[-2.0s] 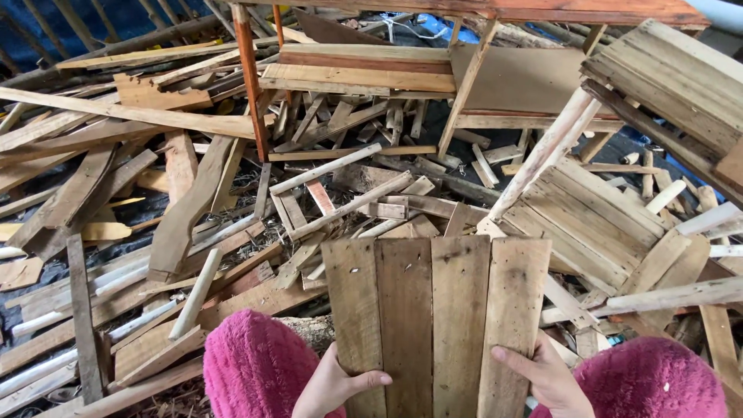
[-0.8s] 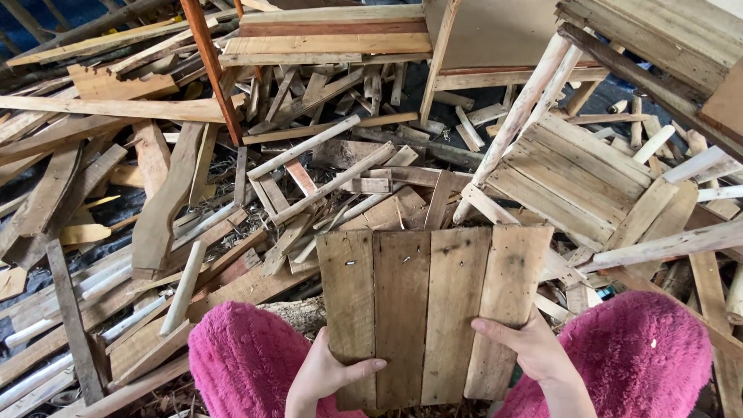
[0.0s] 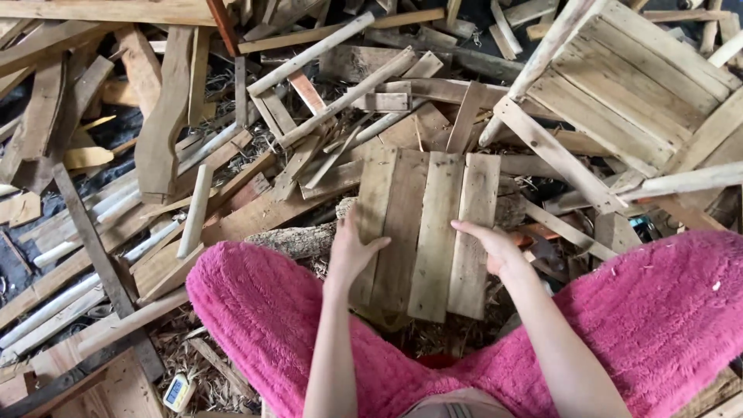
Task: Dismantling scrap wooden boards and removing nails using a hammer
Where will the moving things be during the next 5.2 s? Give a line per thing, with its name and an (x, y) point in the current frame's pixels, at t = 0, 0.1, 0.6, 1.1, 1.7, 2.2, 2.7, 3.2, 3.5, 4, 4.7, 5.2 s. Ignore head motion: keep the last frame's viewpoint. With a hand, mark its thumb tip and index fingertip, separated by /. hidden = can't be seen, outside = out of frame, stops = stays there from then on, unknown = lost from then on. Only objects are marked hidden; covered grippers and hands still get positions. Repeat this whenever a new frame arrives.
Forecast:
four-slat wooden panel: (423, 235) (426, 233) (408, 237) (403, 236) (399, 236) (394, 233) (392, 236) (387, 238) (388, 241) (389, 237) (389, 231) (394, 231)
left hand: (394, 237)/(359, 204) (391, 233)/(361, 196) (406, 241)/(365, 191) (428, 240)/(415, 211) (427, 237)/(406, 208) (423, 253)/(402, 215) (421, 256)/(401, 215) (436, 266)/(402, 218) (432, 270)/(402, 221) (428, 273)/(405, 222) (384, 311)/(382, 317) (344, 294)/(336, 299)
right hand: (453, 223)/(484, 225) (448, 223)/(469, 224) (431, 232)/(445, 239) (422, 234)/(425, 241) (420, 233)/(426, 236) (421, 230)/(418, 237) (417, 232)/(417, 239) (416, 229)/(413, 242) (414, 232)/(412, 241) (420, 237)/(417, 239) (403, 228)/(410, 236) (415, 231)/(419, 241)

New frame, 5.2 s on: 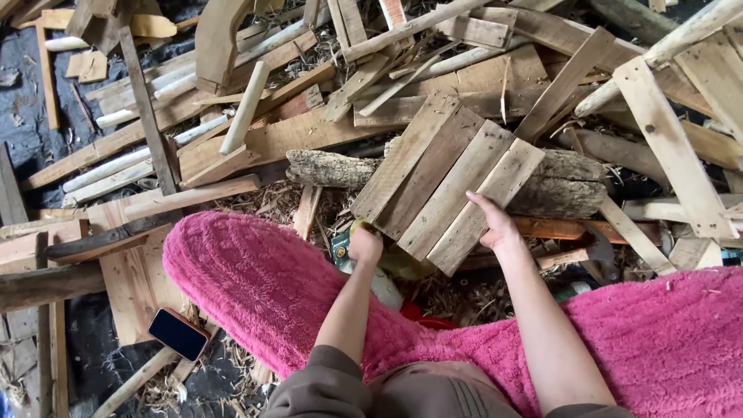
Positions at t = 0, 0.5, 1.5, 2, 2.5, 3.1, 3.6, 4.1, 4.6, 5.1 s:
four-slat wooden panel: (448, 183) (443, 188) (444, 194) (438, 192) (430, 198) (433, 201) (440, 201) stops
left hand: (379, 233)/(370, 236) (373, 241)/(370, 242) (449, 188)/(455, 182) (509, 164)/(505, 160) (522, 159)/(512, 157) (525, 171)/(520, 163) (471, 134)/(472, 130) (438, 146)/(434, 146) (499, 170)/(492, 161) (520, 178)/(511, 172)
right hand: (473, 190)/(473, 200) (468, 188)/(472, 201) (466, 197)/(476, 203) (468, 190)/(462, 201) (458, 199)/(455, 209) (460, 201)/(461, 211) (460, 200)/(465, 212) (467, 199)/(461, 204) (462, 196)/(468, 206) (455, 201)/(464, 212)

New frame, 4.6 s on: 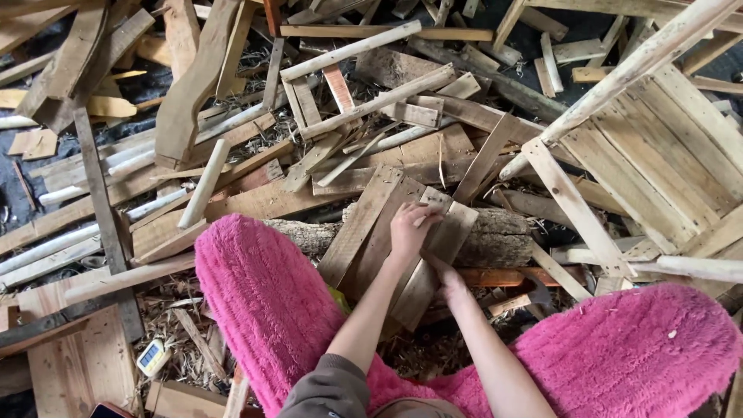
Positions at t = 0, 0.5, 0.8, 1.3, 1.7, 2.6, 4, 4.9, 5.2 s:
claw hammer with orange and black handle: (509, 305) (509, 305) (509, 305) (509, 305) (509, 305) (546, 304) (466, 270) stops
left hand: (444, 218)/(437, 211) (462, 225)/(455, 220) (464, 220)/(457, 216) (464, 220)/(459, 218) (468, 223)/(460, 218) (467, 222)/(464, 218) (461, 227)/(458, 223) stops
right hand: (416, 244)/(423, 254) (410, 249)/(419, 259) (410, 266)/(416, 257) (421, 253)/(430, 265) (459, 287)/(482, 291) (546, 286)/(542, 281) (456, 254)/(467, 224) stops

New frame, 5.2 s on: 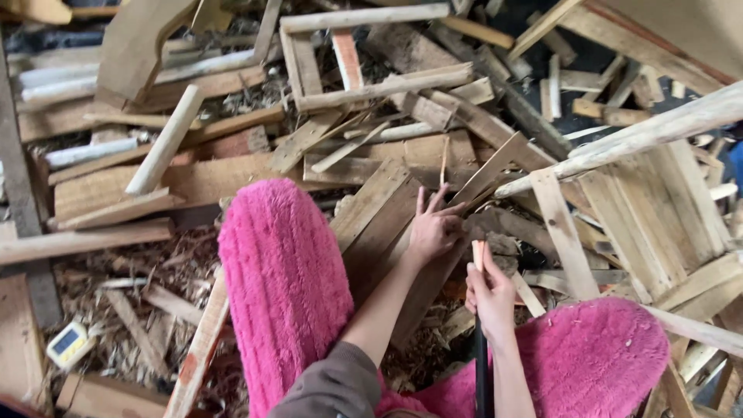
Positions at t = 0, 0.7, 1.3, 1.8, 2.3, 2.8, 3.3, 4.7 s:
four-slat wooden panel: (397, 250) (394, 250) (393, 252) (385, 253) (380, 247) (375, 241) (376, 242) (464, 247)
claw hammer with orange and black handle: (481, 288) (500, 278) (526, 283) stops
left hand: (461, 238)/(459, 231) (465, 240)/(460, 231) (467, 236)/(460, 227) (462, 233)/(453, 224) (456, 233)/(453, 226) (463, 227)/(468, 210) (363, 198)/(357, 194) (419, 190)/(410, 187)
right hand: (472, 269)/(483, 247) (491, 259)/(507, 241) (424, 265)/(433, 261) (407, 257)/(411, 251) (402, 256)/(403, 252) (398, 252)/(399, 254) (401, 252)/(403, 254) (460, 280)/(469, 244)

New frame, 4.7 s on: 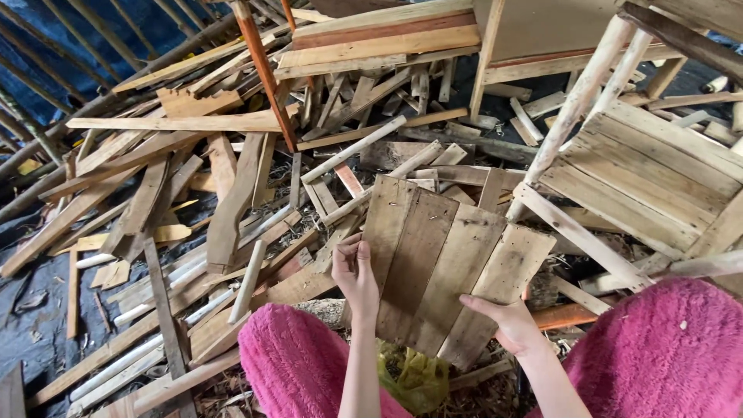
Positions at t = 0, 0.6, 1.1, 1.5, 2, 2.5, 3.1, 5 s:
four-slat wooden panel: (448, 273) (445, 274) (422, 323) (417, 345) (414, 349) (405, 336) (398, 348) (433, 281)
left hand: (367, 243)/(364, 243) (360, 246)/(358, 250) (325, 265)/(320, 267) (311, 284)/(308, 289) (306, 293)/(306, 301) (315, 269)/(317, 280) (312, 262)/(322, 263) (307, 247)/(324, 267)
right hand: (473, 306)/(482, 272) (474, 310)/(473, 299) (489, 338)/(461, 314) (468, 357)/(460, 329) (455, 357)/(448, 339) (444, 358)/(437, 333) (444, 359)/(435, 336) (461, 332)/(472, 317)

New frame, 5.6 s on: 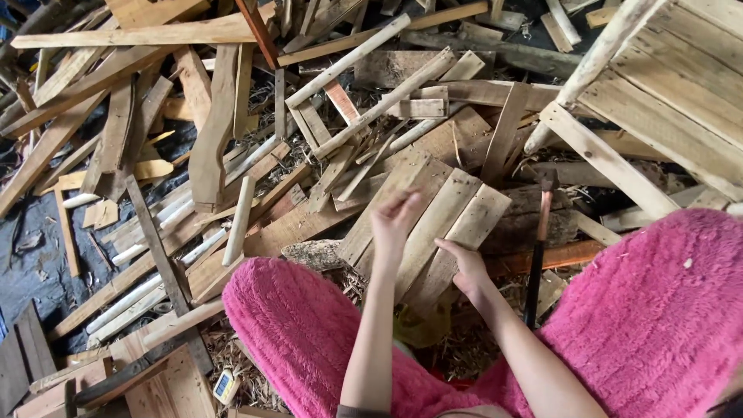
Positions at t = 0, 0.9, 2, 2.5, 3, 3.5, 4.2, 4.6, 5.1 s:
claw hammer with orange and black handle: (541, 237) (541, 237) (518, 240) (518, 252) (439, 251) (362, 285) (354, 281) (370, 277) (385, 270)
left hand: (421, 193)/(417, 191) (476, 210)/(474, 204) (483, 214)/(482, 206) (490, 216)/(487, 206) (489, 217)/(486, 210) (488, 217)/(484, 210) (491, 216)/(487, 210) stops
right hand: (431, 236)/(445, 240) (435, 238)/(450, 254) (538, 240)/(565, 234) (556, 240)/(561, 246) (529, 252)/(530, 259) (506, 287)/(504, 244) (494, 276)/(498, 237) (499, 276)/(515, 235) (496, 228)/(502, 221)

